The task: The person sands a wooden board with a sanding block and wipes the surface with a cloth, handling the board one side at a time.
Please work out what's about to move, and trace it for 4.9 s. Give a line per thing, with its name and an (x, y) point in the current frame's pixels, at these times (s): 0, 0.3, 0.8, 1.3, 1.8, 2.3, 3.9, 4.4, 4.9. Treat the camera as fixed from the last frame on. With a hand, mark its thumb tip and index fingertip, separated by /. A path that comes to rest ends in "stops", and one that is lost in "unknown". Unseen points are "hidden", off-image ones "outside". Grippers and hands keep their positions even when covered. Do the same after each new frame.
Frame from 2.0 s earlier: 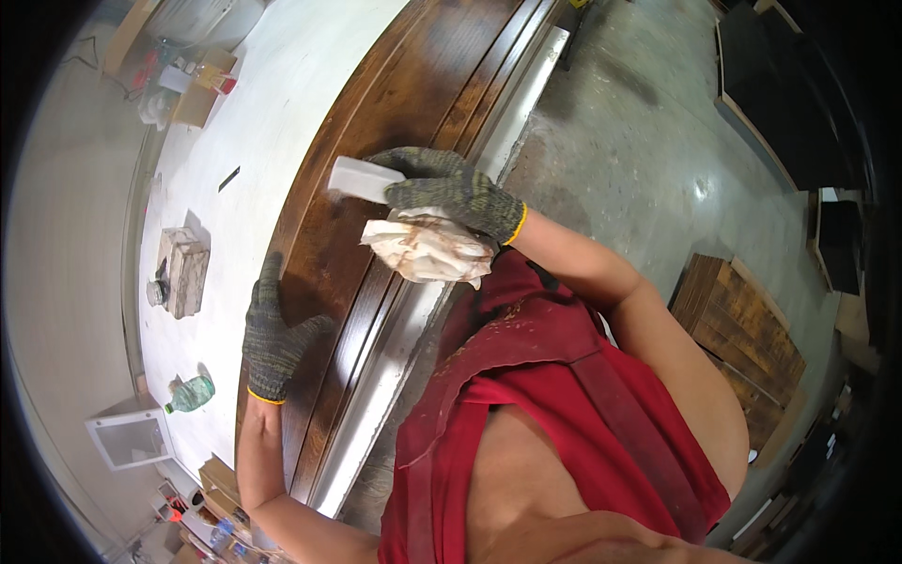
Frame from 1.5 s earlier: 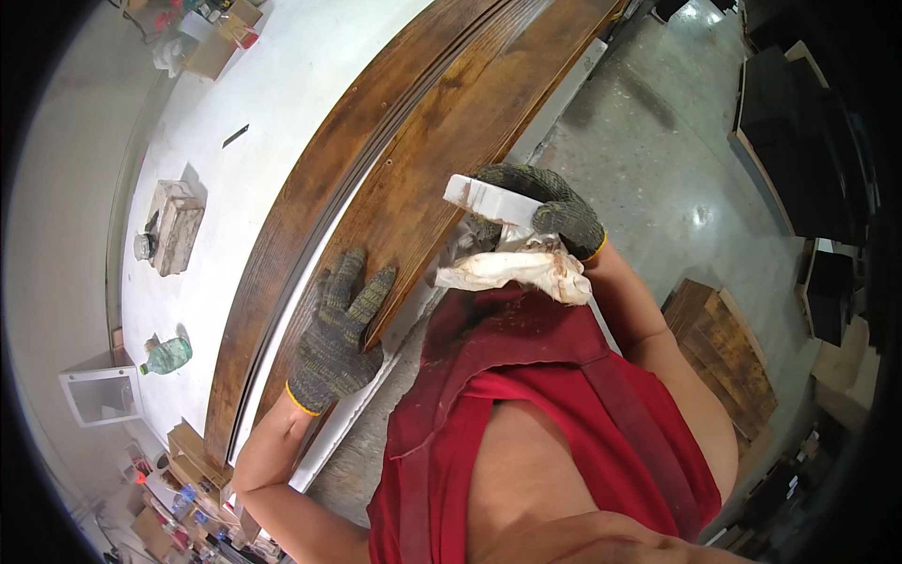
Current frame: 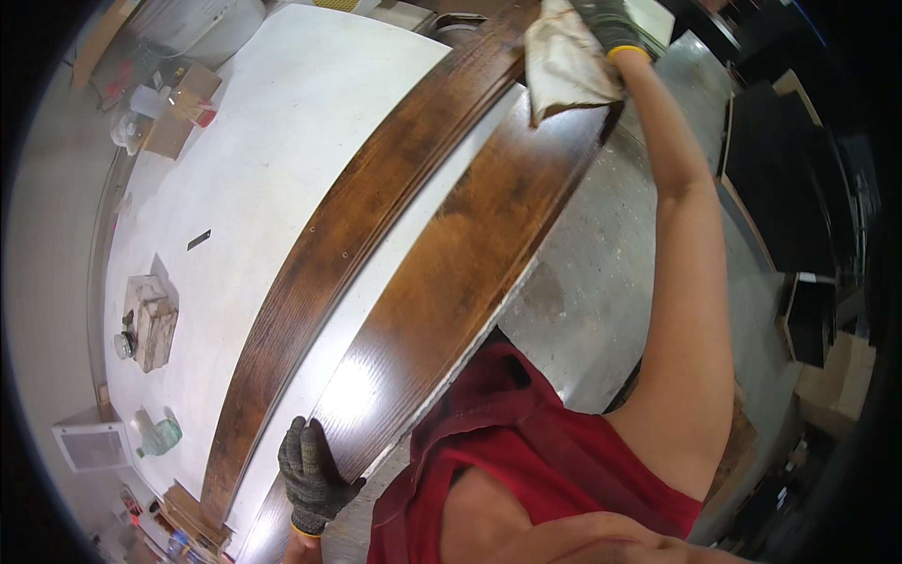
white sanding block: hidden hidden (352, 229) (326, 301) (337, 216) (278, 328) (232, 471) (209, 544) outside
stained white cloth: (567, 63) (599, 48) (416, 341) (375, 411) (260, 513) (280, 509) (276, 542) (254, 545) (261, 549)
long dark-stained wooden board: (444, 275) (466, 289) (401, 324) (328, 323) stops
left hand: (350, 472)/(311, 420) (356, 478)/(311, 427) (370, 453)/(304, 414) (367, 403)/(323, 388) (261, 515)/(245, 518) (276, 508)/(253, 508) (271, 540)/(252, 532) (250, 546)/(236, 540) (256, 553)/(248, 543)
right hand: (595, 0)/outside outside (373, 254)/(362, 194) (355, 311)/(312, 304) (356, 241)/(345, 217) (302, 353)/(291, 314) (250, 494)/(233, 454) (220, 555)/(206, 535) outside

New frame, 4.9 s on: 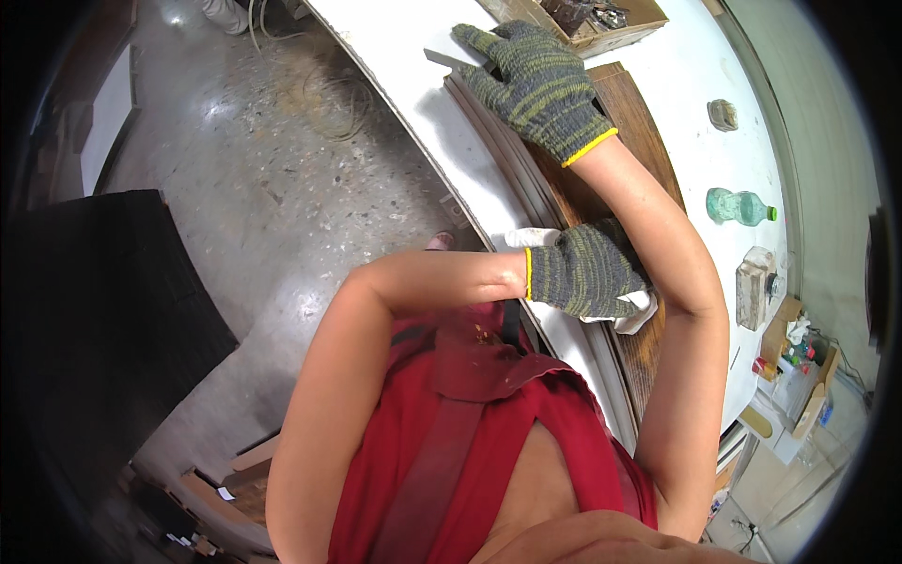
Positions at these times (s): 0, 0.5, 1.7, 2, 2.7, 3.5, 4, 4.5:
white sanding block: (454, 61) (546, 9) (565, 56) (550, 40) (613, 153) (674, 363) (673, 366) (675, 373)
stained white cloth: (609, 293) (610, 294) (520, 283) (529, 304) (515, 335) (544, 522) (552, 542) (540, 545)
long dark-stained wooden board: (641, 352) (641, 352) (614, 271) (615, 262) (557, 272) stops
left hand: (626, 304)/(638, 288) (637, 307)/(649, 282) (517, 284)/(532, 241) (526, 305)/(543, 262) (510, 336)/(543, 308) outside outside outside
right hand: (470, 72)/(464, 28) (552, 24)/outside (563, 82)/(582, 51) (546, 66)/(571, 37) (598, 178)/(625, 155) (663, 374)/(686, 366) (660, 379)/(684, 372) (660, 387)/(684, 382)

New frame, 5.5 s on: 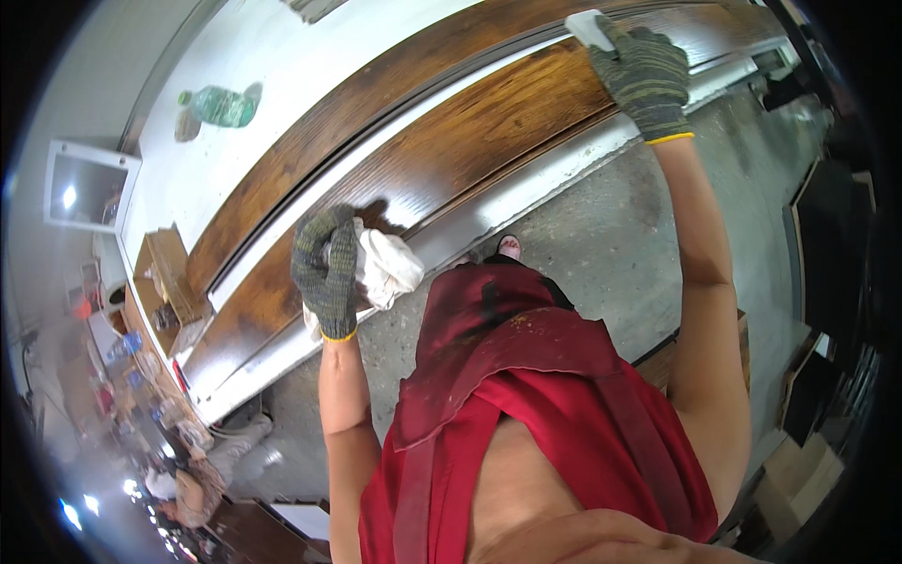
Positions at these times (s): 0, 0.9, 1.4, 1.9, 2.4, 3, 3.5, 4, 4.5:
white sanding block: (591, 30) (616, 13) (677, 2) outside (759, 1) outside (762, 4) (788, 41) (770, 40)
stained white cloth: (381, 268) (545, 159) (631, 120) (666, 96) (707, 70) (709, 68) (706, 69) (701, 67) (695, 69)
left hand: (346, 231)/(342, 217) (513, 113)/(515, 98) (600, 73)/(600, 59) (640, 50)/(622, 31) (688, 37)/(677, 30) (694, 33)/(675, 31) (690, 33)/(673, 31) (686, 32)/(671, 28) (678, 29)/(665, 26)
right hand: (596, 49)/(602, 19) (621, 39)/(626, 9) (683, 21)/outside (731, 12)/outside (759, 3)/(764, 6) (755, 3)/(759, 0) (764, 6)/(764, 5) (792, 50)/(796, 47) (770, 52)/(775, 40)

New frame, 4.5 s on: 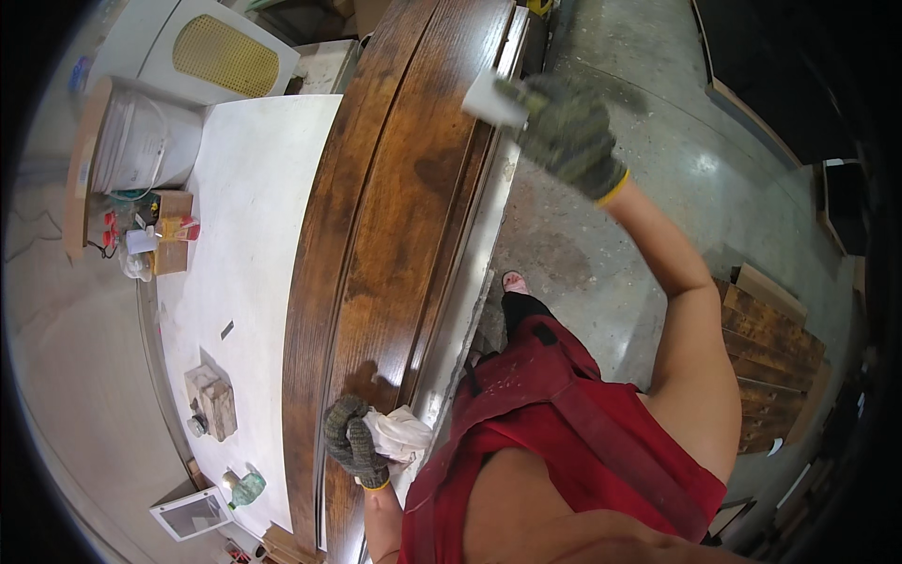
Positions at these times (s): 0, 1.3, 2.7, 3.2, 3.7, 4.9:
white sanding block: (495, 100) (456, 237) (386, 466) (376, 493) (358, 535) (356, 561)
stained white cloth: (399, 434) (366, 506) outside outside outside outside
left hand: (355, 422)/(352, 405) (341, 505)/(324, 495) (370, 557)/(361, 558) outside outside outside
right hand: (510, 128)/(503, 81) (477, 257)/(460, 228) (408, 468)/(377, 469) (398, 493)/(371, 498) (374, 532)/(353, 539) (366, 557)/(351, 563)

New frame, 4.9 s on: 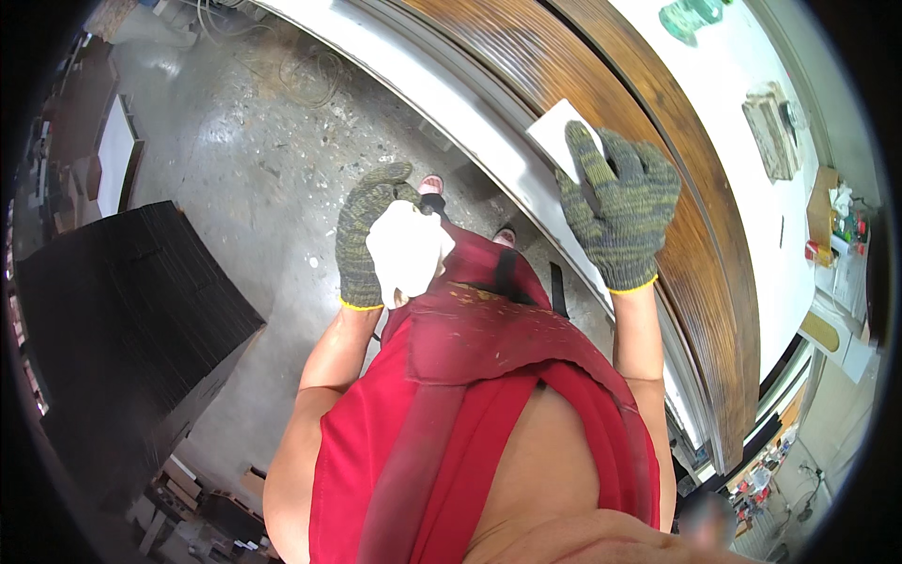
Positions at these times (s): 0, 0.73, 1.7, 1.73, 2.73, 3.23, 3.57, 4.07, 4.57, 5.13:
white sanding block: (565, 137) hidden (668, 312) (678, 309) (735, 227) (729, 218) (726, 227) (736, 230) (746, 229) outside
stained white cloth: (407, 251) (327, 194) (389, 157) (396, 149) outside (482, 44) outside outside (635, 204) (640, 175)
left hand: (426, 220)/(418, 201) (318, 159)/(325, 139) (413, 122)/(407, 79) (417, 126)/(426, 86) outside (563, 93)/(586, 60) outside outside (674, 231)/(709, 195) (556, 11)/outside
right hand: (573, 183)/(580, 131) outside (653, 335)/(687, 310) (665, 333)/(698, 310) (724, 247)/(737, 238) (717, 234)/(737, 222) (717, 248)/(734, 237) (712, 248)/(731, 236) (727, 240)/(753, 234) (601, 120)/(655, 111)

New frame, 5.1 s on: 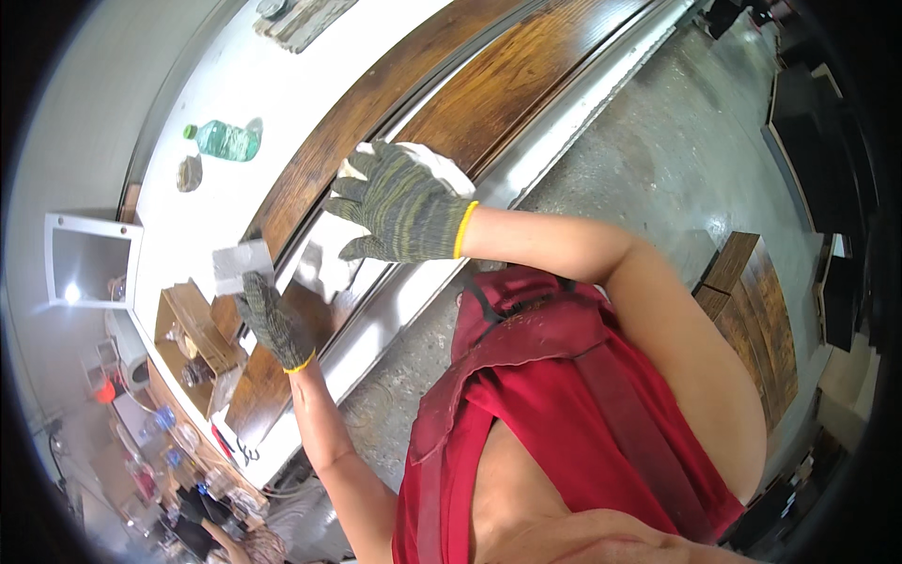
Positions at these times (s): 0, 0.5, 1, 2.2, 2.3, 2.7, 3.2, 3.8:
white sanding block: (242, 266) (263, 280) (290, 191) (362, 125) (368, 126) (342, 149) (268, 236) (525, 1)
stained white cloth: (388, 197) (537, 13) (409, 173) outside outside (578, 3) outside outside
left hand: (276, 280)/(258, 267) (279, 281)/(268, 266) (322, 206)/(301, 181) (383, 127)/(379, 122) (389, 127)/(382, 121) (359, 149)/(349, 147) (296, 208)/(267, 235) (542, 5)/(527, 8)
right hand: (348, 252)/(326, 197) (559, 12)/(556, 2) (406, 199)/(384, 179) outside outside outside outside outside

